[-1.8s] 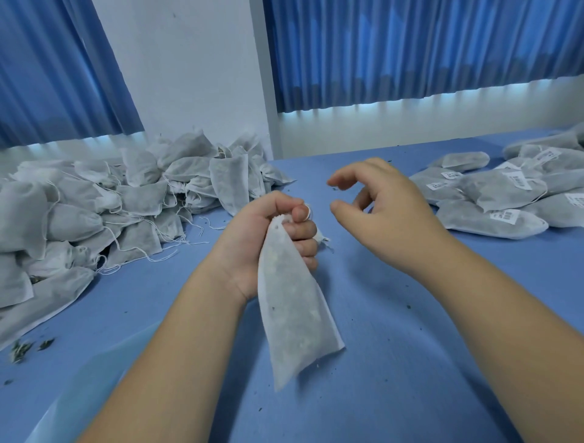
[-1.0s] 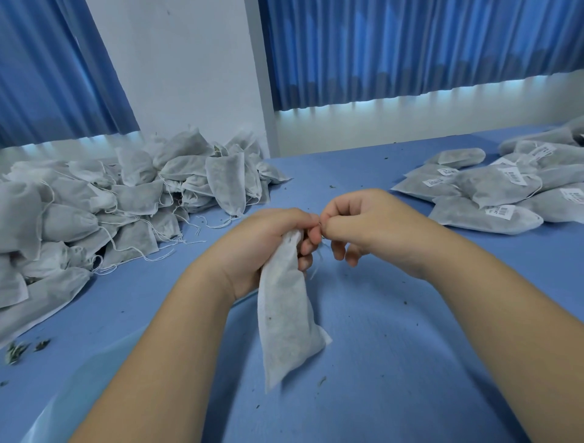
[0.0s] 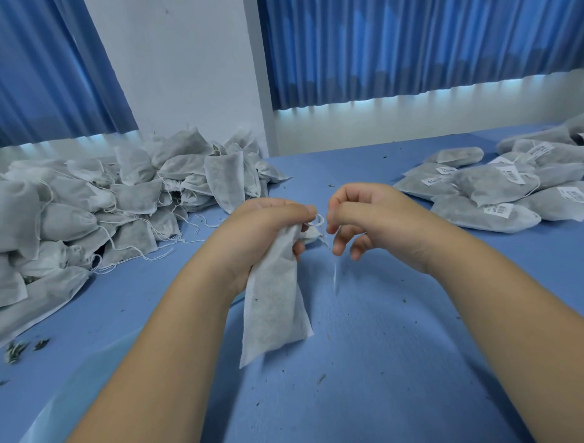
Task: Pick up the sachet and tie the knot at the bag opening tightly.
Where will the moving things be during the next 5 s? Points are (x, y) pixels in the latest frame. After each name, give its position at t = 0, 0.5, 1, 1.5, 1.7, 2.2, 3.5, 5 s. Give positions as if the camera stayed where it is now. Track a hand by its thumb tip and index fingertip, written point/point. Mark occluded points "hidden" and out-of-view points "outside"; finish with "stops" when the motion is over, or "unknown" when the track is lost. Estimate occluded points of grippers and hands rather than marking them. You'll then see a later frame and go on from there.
white drawstring sachet: (274, 301) (276, 301) (279, 300) (279, 308) (285, 305) (290, 297) (268, 296) (309, 256)
left hand: (319, 215)/(317, 226) (316, 213)/(311, 226) (312, 205)/(309, 220) (313, 216)/(315, 237) (312, 212)/(310, 231) (310, 208)/(305, 225) (304, 211)/(301, 230) (306, 215)/(328, 222)
right hand: (328, 222)/(328, 221) (318, 216)/(321, 208) (317, 214)/(318, 228) (317, 219)/(317, 231) (316, 218)/(318, 223) (308, 214)/(308, 224) (345, 201)/(370, 216) (309, 219)/(294, 217)

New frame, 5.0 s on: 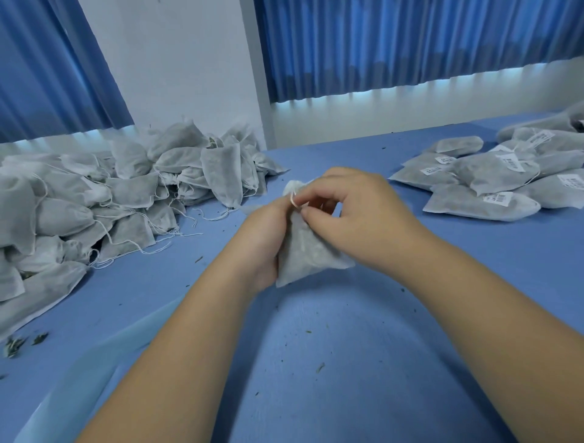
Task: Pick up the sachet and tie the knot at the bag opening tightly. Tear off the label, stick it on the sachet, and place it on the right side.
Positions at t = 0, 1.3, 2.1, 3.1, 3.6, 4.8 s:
white drawstring sachet: (307, 247) (227, 213) (252, 220) (261, 227) (262, 231) (243, 235)
white barcode label: hidden (269, 260) (262, 255) hidden hidden (293, 262)
left hand: (304, 205)/(326, 212) (213, 196)/(215, 185) (235, 234)/(258, 247) (251, 245)/(260, 264) (252, 257)/(250, 270) (241, 254)/(233, 269)
right hand: (306, 209)/(291, 207) (266, 270)/(245, 252) (272, 266)/(268, 268) (269, 267)/(265, 273) (283, 264)/(275, 258) (299, 262)/(284, 249)

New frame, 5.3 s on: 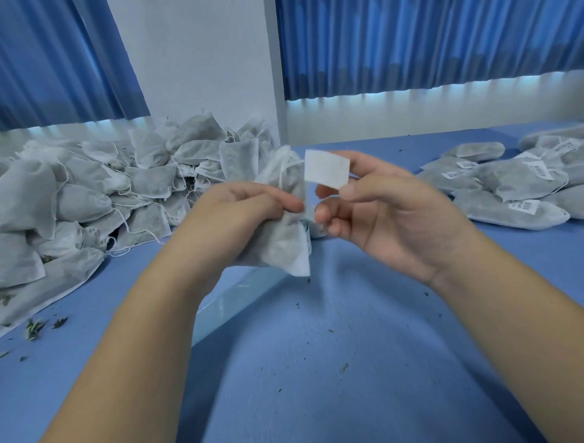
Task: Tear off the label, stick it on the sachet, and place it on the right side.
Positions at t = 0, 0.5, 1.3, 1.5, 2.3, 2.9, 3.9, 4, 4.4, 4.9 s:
white drawstring sachet: (281, 224) (310, 257) (316, 255) (314, 263) (304, 256) (320, 240) (335, 236) (342, 230) (431, 140) (485, 150)
white barcode label: (327, 169) (338, 157) (336, 168) (316, 190) (314, 224) (324, 216) (338, 210) (344, 201) (441, 114) hidden
left hand: (283, 212)/(304, 207) (318, 242)/(330, 232) (317, 235)/(309, 229) (319, 240)/(310, 232) (308, 214)/(315, 222) (313, 197)/(319, 205) (328, 196)/(331, 215) (332, 188)/(338, 205) (378, 155)/(371, 153) (340, 171)/(347, 157)
right hand: (337, 199)/(312, 168) (340, 186)/(332, 171) (345, 194)/(333, 179) (337, 201)/(320, 197) (339, 228)/(297, 224) (310, 218)/(308, 214) (333, 223)/(324, 214) (337, 223)/(323, 218) (430, 156)/(430, 153) (382, 188)/(381, 190)

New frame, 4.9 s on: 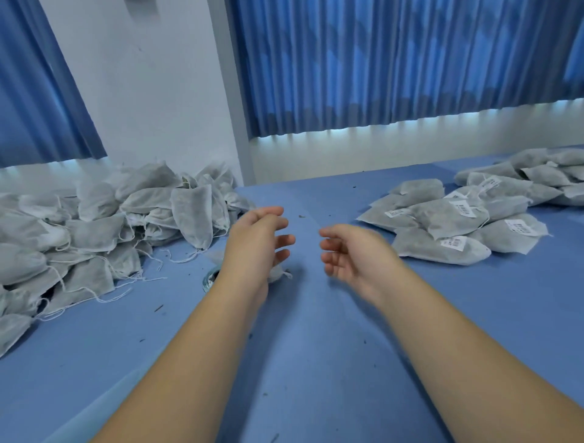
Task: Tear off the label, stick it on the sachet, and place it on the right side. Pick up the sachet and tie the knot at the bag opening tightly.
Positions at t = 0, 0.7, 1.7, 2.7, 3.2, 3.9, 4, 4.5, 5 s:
white drawstring sachet: (193, 216) (192, 213) (263, 187) (263, 248) (261, 269) (288, 318) (287, 319) (281, 337) (276, 345)
left hand: (276, 222)/(282, 208) (193, 237)/(199, 232) (267, 205)/(279, 195) (290, 256)/(273, 249) (267, 264)/(295, 252) (298, 269)/(288, 251) (295, 270)/(285, 250) (281, 288)/(274, 284) (295, 284)/(261, 299)
right hand: (320, 234)/(319, 236) (287, 268)/(282, 266) (285, 216)/(290, 206) (278, 238)/(275, 249) (285, 229)/(329, 238) (304, 213)/(329, 233) (302, 214)/(330, 232) (289, 227)/(313, 246) (284, 223)/(311, 240)

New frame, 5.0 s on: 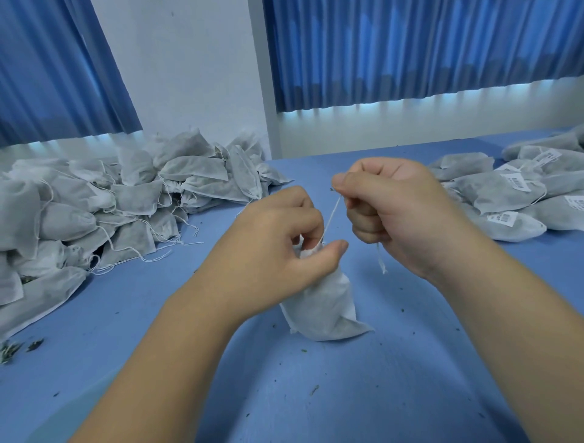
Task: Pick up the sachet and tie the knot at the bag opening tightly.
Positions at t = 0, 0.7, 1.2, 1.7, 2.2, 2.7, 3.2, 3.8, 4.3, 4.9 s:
white drawstring sachet: (323, 301) (312, 311) (281, 321) (294, 321) (301, 326) (279, 315) (277, 307) (274, 305) (291, 313) (277, 312)
left hand: (342, 245)/(310, 256) (318, 188)/(341, 207) (336, 227)/(335, 255) (304, 221)/(297, 234) (315, 228)/(308, 258) (315, 235)/(316, 245) (319, 218)/(310, 233) (317, 216)/(313, 232) (313, 220)/(316, 238) (319, 219)/(316, 238)
right hand: (331, 184)/(361, 201) (323, 182)/(332, 203) (327, 199)/(330, 217) (321, 217)/(318, 224) (317, 236)/(319, 244) (322, 228)/(327, 234) (318, 227)/(308, 222) (319, 225)/(317, 239) (317, 230)/(317, 233) (317, 226)/(325, 240)

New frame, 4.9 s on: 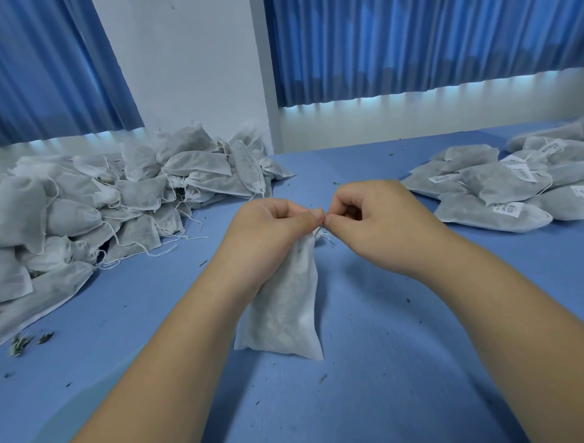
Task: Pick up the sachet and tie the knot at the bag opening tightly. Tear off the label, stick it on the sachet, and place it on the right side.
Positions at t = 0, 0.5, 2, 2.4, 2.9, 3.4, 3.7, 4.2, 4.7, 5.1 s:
white drawstring sachet: (285, 303) (280, 306) (282, 305) (274, 300) (306, 307) (314, 262) (301, 250) (280, 228) (235, 241) (245, 265)
light blue label roll with trailing backing strip: hidden hidden hidden hidden (270, 234) hidden hidden hidden (277, 240) (284, 241)
left hand: (325, 210)/(322, 230) (324, 213)/(316, 234) (327, 215)/(316, 235) (306, 207)/(300, 229) (338, 274)/(343, 283) (321, 202)/(319, 235) (301, 200)/(312, 222) (284, 208)/(293, 210) (236, 222)/(250, 228) (246, 244)/(267, 256)
right hand: (323, 217)/(331, 231) (332, 174)/(343, 183) (340, 174)/(340, 181) (344, 187)/(352, 198) (381, 164)/(403, 173) (314, 198)/(318, 204) (303, 219)/(298, 225) (305, 226)/(280, 211) (294, 268)/(271, 244) (288, 274)/(279, 267)

